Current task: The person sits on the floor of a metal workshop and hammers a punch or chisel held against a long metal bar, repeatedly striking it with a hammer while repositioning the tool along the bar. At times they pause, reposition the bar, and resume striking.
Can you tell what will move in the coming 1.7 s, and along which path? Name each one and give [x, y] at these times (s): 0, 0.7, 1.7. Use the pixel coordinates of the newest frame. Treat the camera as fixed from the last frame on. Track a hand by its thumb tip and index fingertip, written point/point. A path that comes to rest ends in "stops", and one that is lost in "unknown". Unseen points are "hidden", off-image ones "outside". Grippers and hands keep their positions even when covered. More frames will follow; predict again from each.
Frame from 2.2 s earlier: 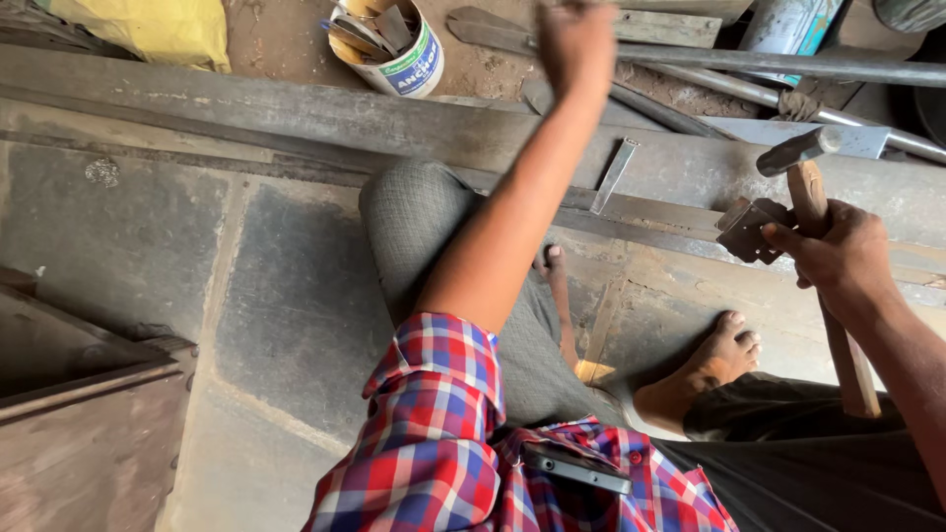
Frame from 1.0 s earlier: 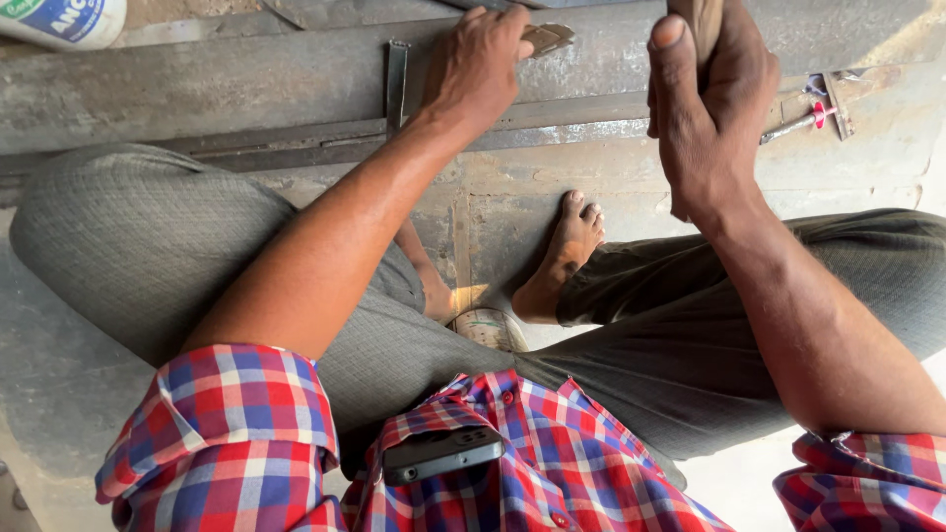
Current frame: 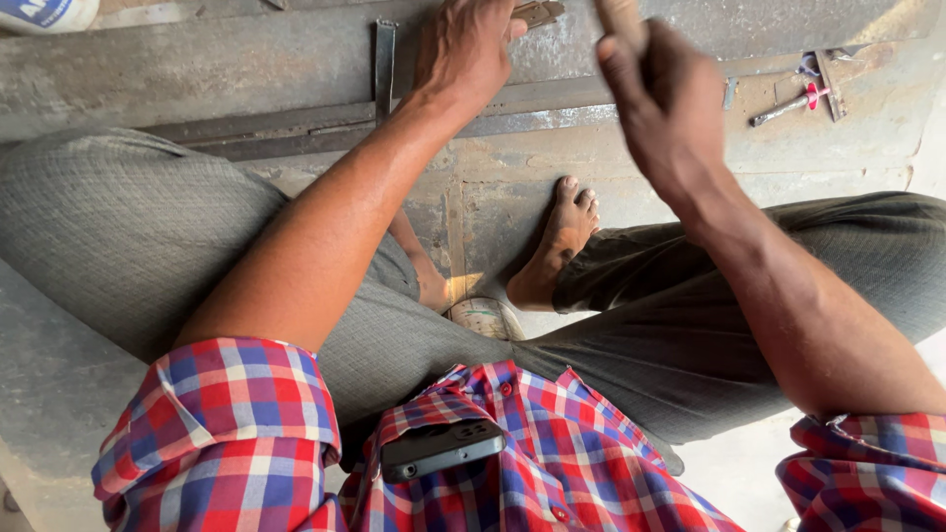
hammer with wooden handle: [624, 22] [713, 15] [669, 125]
rusty metal hinge plate: [535, 15] [546, 11] [527, 45]
left hand: [509, 20]/outside [517, 15]/[513, 1] [516, 39]/[498, 8]
right hand: [610, 50]/[610, 67] [673, 28]/[667, 50] [625, 43]/[632, 85]

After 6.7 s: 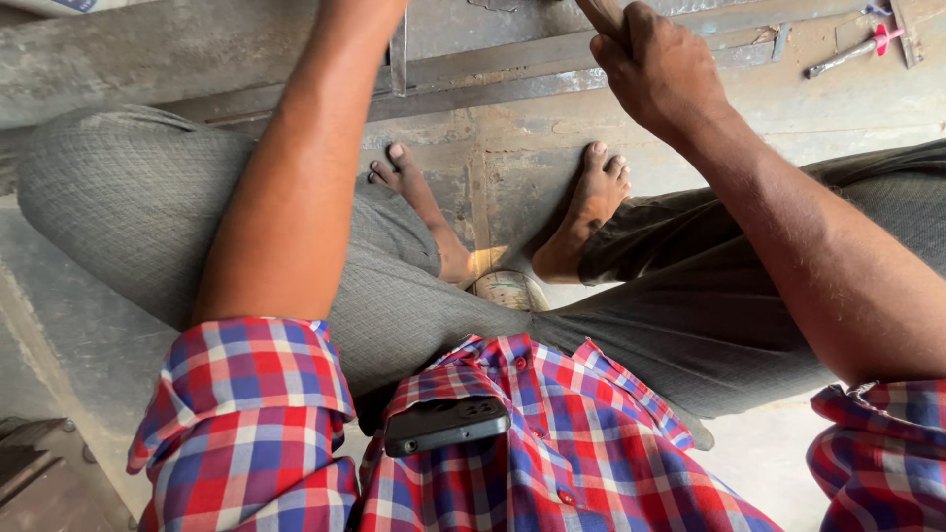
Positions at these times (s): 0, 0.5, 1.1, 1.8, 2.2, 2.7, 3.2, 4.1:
hammer with wooden handle: [609, 21] [622, 4] [740, 4] outside outside [689, 45] [651, 20] [661, 42]
rusty metal hinge plate: hidden hidden outside hidden hidden outside [619, 17] [587, 36]
right hand: [600, 41]/[630, 52] [611, 26]/[639, 46] outside outside/[671, 10] outside/[655, 5] [620, 2]/outside [599, 32]/[614, 30] [614, 36]/[618, 37]

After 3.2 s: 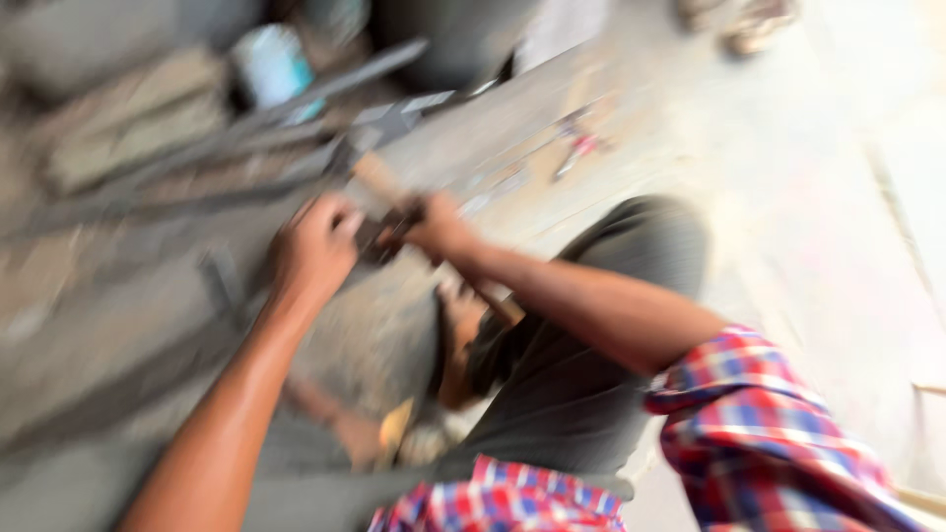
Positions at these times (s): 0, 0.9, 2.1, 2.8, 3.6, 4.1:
hammer with wooden handle: [414, 219] [438, 218] [433, 207] [435, 200] [441, 210] [446, 243]
rusty metal hinge plate: [381, 236] [381, 240] [364, 205] [332, 224] [318, 228] [318, 228]
short flat steel chisel: [225, 287] [225, 287] [225, 287] [225, 287] [225, 287] [255, 220]
left hand: [356, 218]/[349, 209] [171, 163]/[176, 168] [359, 205]/[356, 201] [339, 215]/[322, 198] [258, 244]/[206, 236] [258, 184]/[261, 182]
right hand: [383, 239]/[395, 232] [405, 227]/[409, 225] [390, 199]/[402, 200] [388, 180]/[409, 197] [390, 190]/[412, 206] [408, 238]/[424, 250]

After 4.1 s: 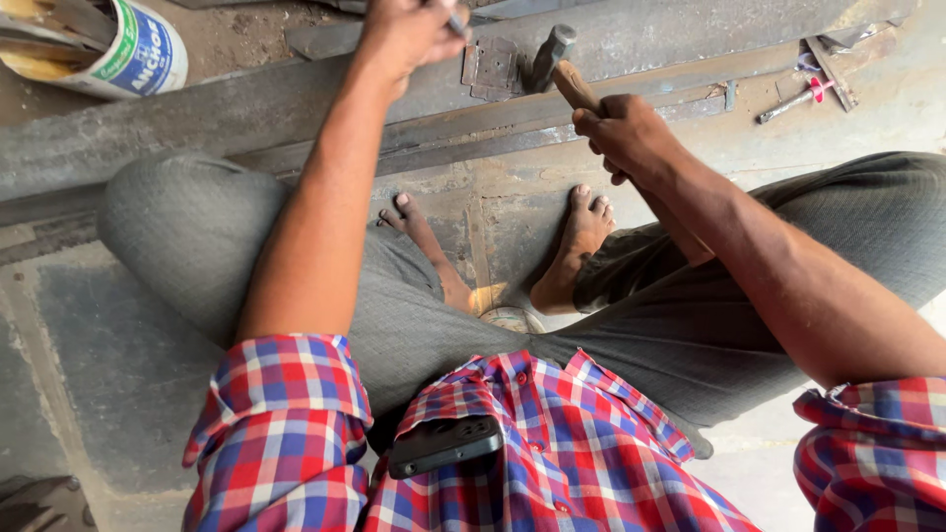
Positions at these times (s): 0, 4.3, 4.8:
hammer with wooden handle: [613, 136] [605, 79] [650, 121]
left hand: outside [504, 56]/[506, 58] [499, 63]/[500, 76]
right hand: [577, 114]/[584, 137] [579, 94]/[596, 113] [607, 78]/[620, 113]

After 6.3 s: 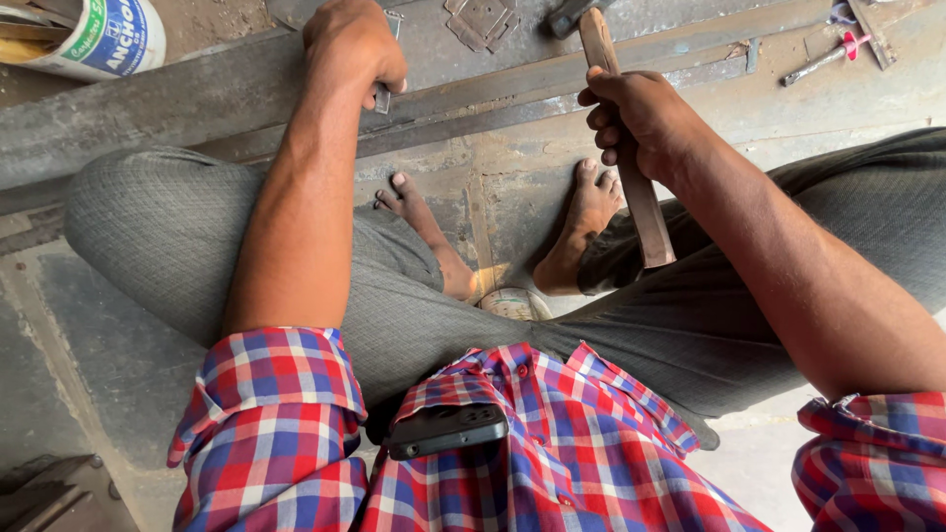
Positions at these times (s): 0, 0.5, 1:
rusty metal hinge plate: [480, 18] [480, 18] [492, 33]
short flat steel chisel: [387, 62] [390, 88] hidden
left hand: [392, 86]/[376, 83] [427, 38]/[406, 29] [489, 33]/[467, 16]

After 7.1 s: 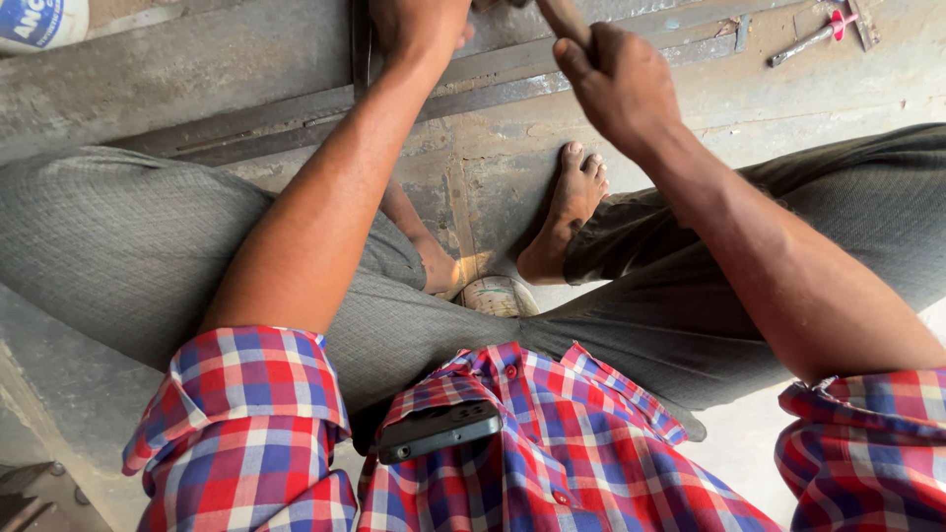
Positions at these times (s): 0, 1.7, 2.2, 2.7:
hammer with wooden handle: [573, 33] [665, 74] [761, 45] [684, 56]
right hand: [563, 46]/[576, 71] outside/[614, 34] [738, 8]/[703, 42] [656, 29]/[653, 54]

